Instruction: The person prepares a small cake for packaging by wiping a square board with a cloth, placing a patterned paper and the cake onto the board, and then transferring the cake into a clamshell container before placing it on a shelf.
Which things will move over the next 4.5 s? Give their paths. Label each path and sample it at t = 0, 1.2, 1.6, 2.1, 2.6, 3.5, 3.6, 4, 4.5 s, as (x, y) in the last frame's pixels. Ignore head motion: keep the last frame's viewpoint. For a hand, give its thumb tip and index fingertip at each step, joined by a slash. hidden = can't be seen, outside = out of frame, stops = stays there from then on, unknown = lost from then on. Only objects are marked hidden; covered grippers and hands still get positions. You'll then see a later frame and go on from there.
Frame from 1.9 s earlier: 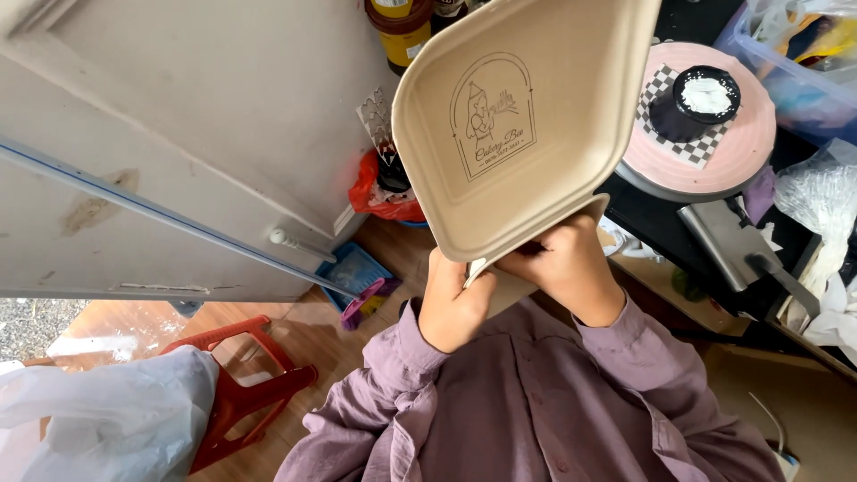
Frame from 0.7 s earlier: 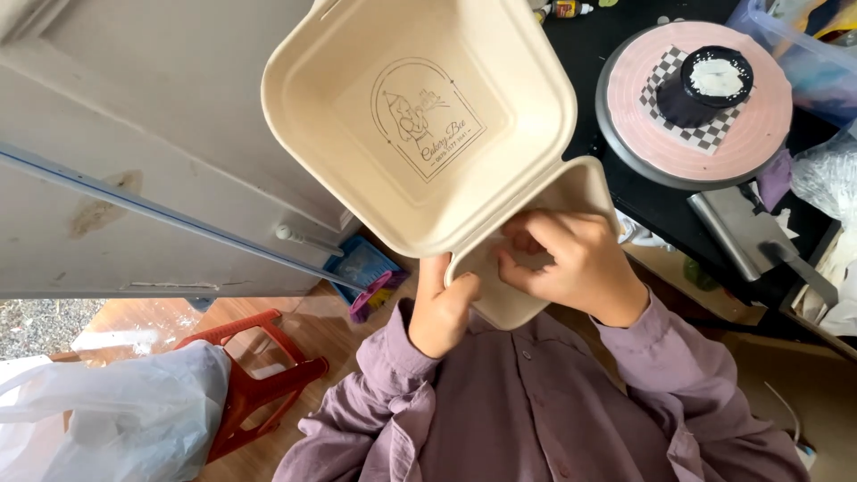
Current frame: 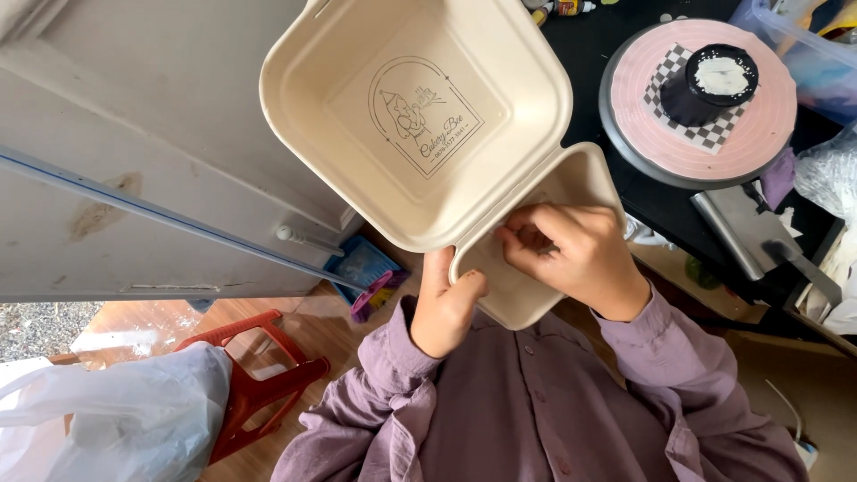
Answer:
beige clamshell container: (445, 154) (475, 146) (464, 149) (448, 161) (431, 159) (408, 262) (412, 262) (472, 164) (542, 114)
white tape backing strip: hidden hidden hidden hidden hidden (482, 162) (459, 159) hidden hidden
left hand: (477, 281)/(466, 220) (488, 285)/(494, 232) (483, 290)/(485, 236) (479, 300)/(487, 245) (477, 287)/(458, 221) (406, 289)/(412, 280) (412, 289)/(420, 278) (451, 191)/(457, 174) (499, 119)/(513, 115)
right hand: (504, 235)/(519, 228) (494, 252)/(500, 230) (488, 255)/(493, 233) (491, 253)/(509, 232) (498, 233)/(506, 219) (487, 146)/(488, 147) (462, 152)/(462, 149) (501, 171)/(500, 161) (599, 64)/(593, 66)

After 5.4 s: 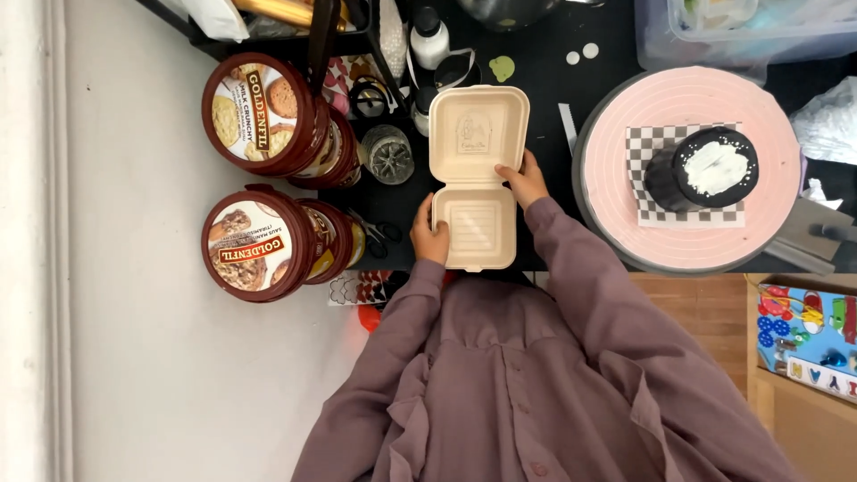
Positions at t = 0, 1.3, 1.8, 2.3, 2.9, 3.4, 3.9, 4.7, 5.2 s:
beige clamshell container: (477, 181) (468, 159) (466, 157) (475, 144) stops
small black cake with white topping: (704, 170) (704, 170) (704, 170) (704, 170) (704, 170) (708, 165) (665, 167) (604, 145) (531, 147)
checkered paper: (686, 177) (686, 177) (686, 177) (686, 177) (696, 166) (697, 172) (656, 172) (596, 149) (525, 150)
left hand: (440, 220)/(430, 192) (433, 211)/(429, 198) (442, 211)/(434, 201) (556, 209)/(555, 197) (588, 196)/(581, 201) (587, 201)/(580, 205) (566, 204)/(560, 209) (533, 198)/(529, 205) (479, 206)/(476, 213)
right hand: (498, 166)/(512, 146) (486, 477)/(467, 425) outside/(474, 455) (739, 238)/(734, 233) (698, 126)/(691, 117) (697, 127)/(692, 124) (679, 134)/(671, 133) (631, 131)/(629, 129) (568, 126)/(568, 126)

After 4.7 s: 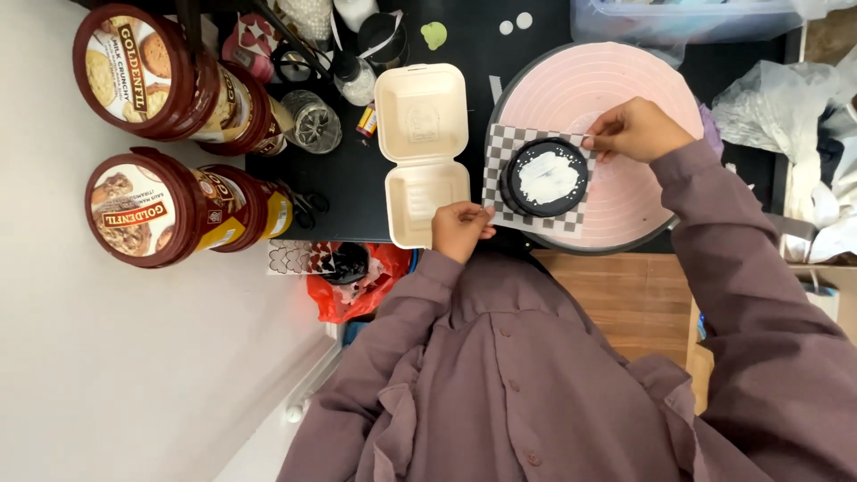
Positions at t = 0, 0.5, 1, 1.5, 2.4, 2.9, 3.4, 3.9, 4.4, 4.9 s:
small black cake with white topping: (546, 177) (478, 181) (430, 191) (439, 189) (440, 198) stops
checkered paper: (538, 181) (472, 184) (429, 192) (438, 193) (437, 196) (439, 196) stops
left hand: (492, 209)/(489, 215) (438, 218)/(436, 223) (404, 225)/(405, 231) (416, 227)/(417, 233) (417, 230)/(415, 236) stops
right hand: (587, 145)/(586, 141) (523, 141)/(524, 140) (472, 145)/(473, 145) (481, 146)/(480, 149) (481, 163)/(485, 157) (483, 164)/(484, 156) (484, 169)/(484, 157) (483, 156)/(482, 150) stops

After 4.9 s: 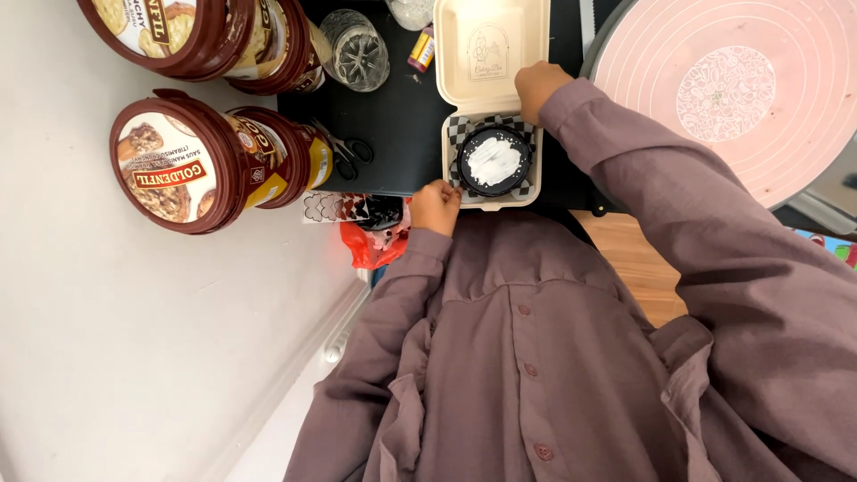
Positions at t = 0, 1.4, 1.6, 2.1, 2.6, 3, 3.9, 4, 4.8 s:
beige clamshell container: (491, 100) (491, 100) (491, 100) (491, 100) (491, 100) (495, 92) (486, 112) (470, 135) outside
small black cake with white topping: (493, 159) (496, 160) (494, 160) (494, 160) (495, 167) (499, 175) (498, 177) (495, 182) outside
checkered paper: (491, 158) (494, 159) (493, 158) (492, 159) (493, 165) (496, 172) (494, 173) (491, 177) outside
left hand: (459, 189)/(451, 195) (462, 191)/(453, 194) (462, 191)/(453, 194) (461, 191)/(453, 195) (458, 196)/(444, 198) (448, 204)/(447, 202) (461, 222)/(441, 196) (456, 233)/(434, 204) outside
right hand: (538, 106)/(535, 100) (537, 110)/(534, 99) (537, 110)/(534, 99) (537, 111)/(536, 103) (539, 106)/(538, 102) (534, 121)/(536, 87) (545, 128)/(526, 102) (551, 125)/(527, 100) (467, 465)/(444, 457)

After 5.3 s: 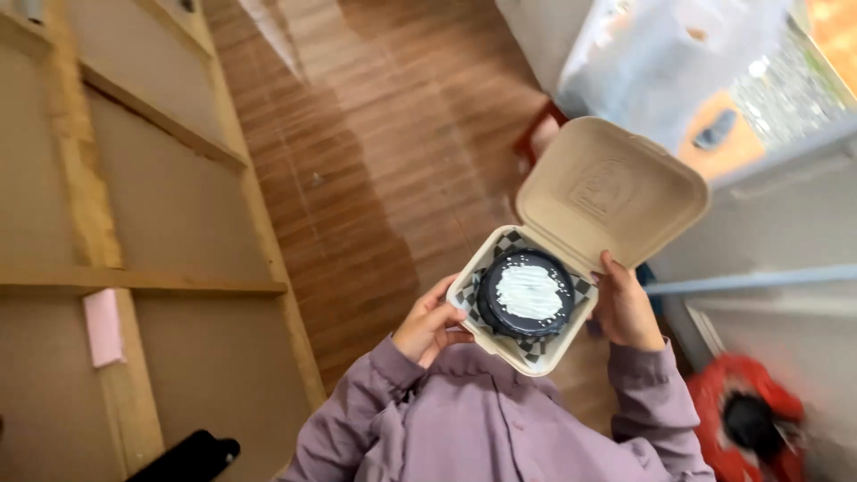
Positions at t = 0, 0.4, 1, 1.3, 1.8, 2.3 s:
beige clamshell container: (576, 241) (425, 166) (304, 137) (301, 134) (337, 120) (390, 139)
small black cake with white topping: (528, 293) (407, 225) (310, 178) (305, 176) (337, 162) (387, 173)
checkered paper: (524, 297) (405, 232) (310, 188) (306, 184) (337, 168) (387, 179)
left hand: (461, 315)/(471, 276) (345, 260)/(353, 235) (251, 218)/(276, 194) (253, 213)/(276, 194) (291, 189)/(314, 176) (339, 190)/(353, 182)
right hand: (607, 254)/(597, 240) (469, 163)/(459, 155) (360, 120)/(364, 95) (348, 124)/(355, 97) (381, 115)/(384, 102) (431, 134)/(434, 123)

